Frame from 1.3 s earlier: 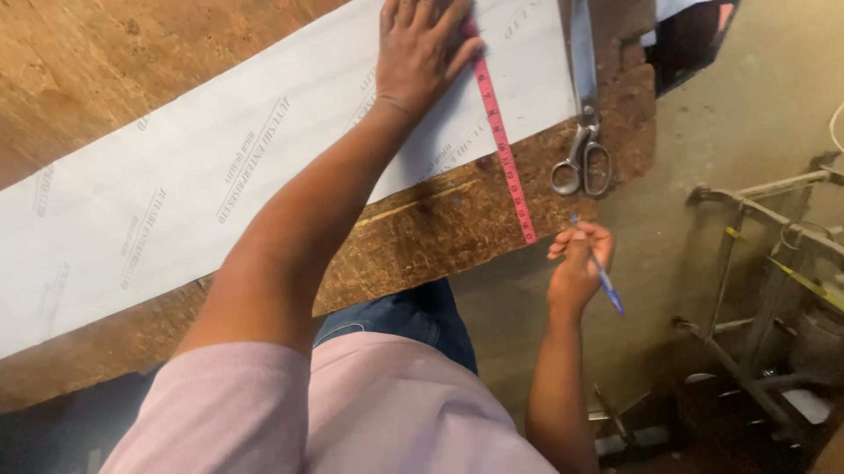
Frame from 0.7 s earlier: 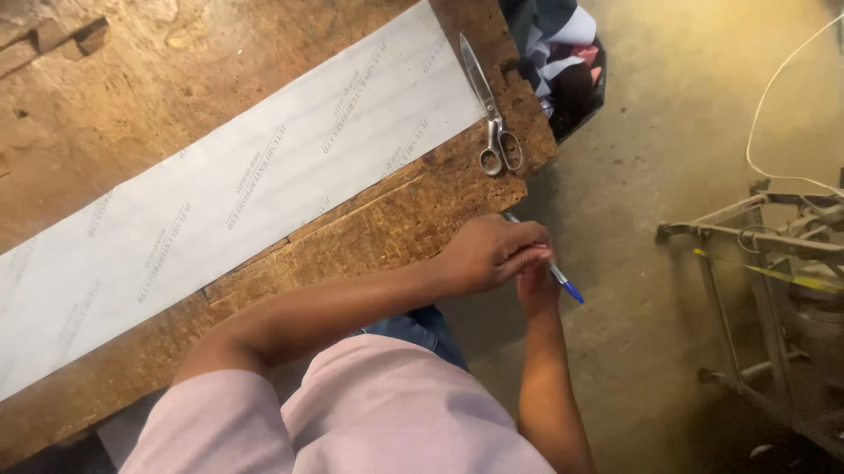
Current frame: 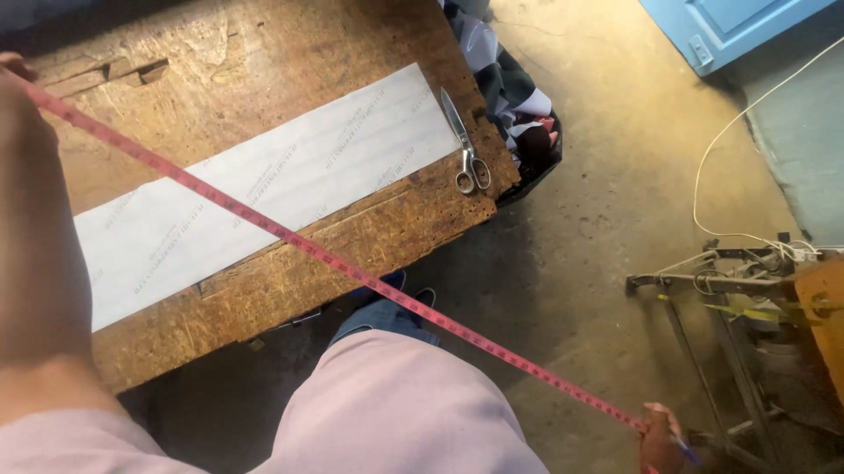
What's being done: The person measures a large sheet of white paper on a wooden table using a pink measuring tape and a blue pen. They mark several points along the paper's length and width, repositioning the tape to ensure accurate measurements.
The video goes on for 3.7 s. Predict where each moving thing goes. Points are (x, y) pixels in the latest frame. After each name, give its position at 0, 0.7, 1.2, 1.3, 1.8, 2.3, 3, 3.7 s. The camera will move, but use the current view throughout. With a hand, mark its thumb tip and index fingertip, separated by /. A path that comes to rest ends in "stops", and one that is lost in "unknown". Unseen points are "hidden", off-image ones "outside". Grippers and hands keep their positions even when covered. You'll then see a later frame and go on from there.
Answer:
pink measuring tape: (340, 265) (483, 300) (633, 446) (666, 458) (831, 449) outside outside (821, 315)
blue ballpoint pen: (681, 445) (619, 427) outside outside outside outside outside (772, 459)
left hand: (55, 25)/(131, 110) (427, 317)/(427, 310) (594, 425)/(588, 416) (615, 414)/(614, 406) (832, 319)/(820, 314) outside (809, 320)/(812, 326) unknown
right hand: (657, 409)/(643, 403) (606, 380)/(603, 378) (687, 466)/(682, 460) outside outside outside outside/(830, 424) (767, 428)/(764, 425)

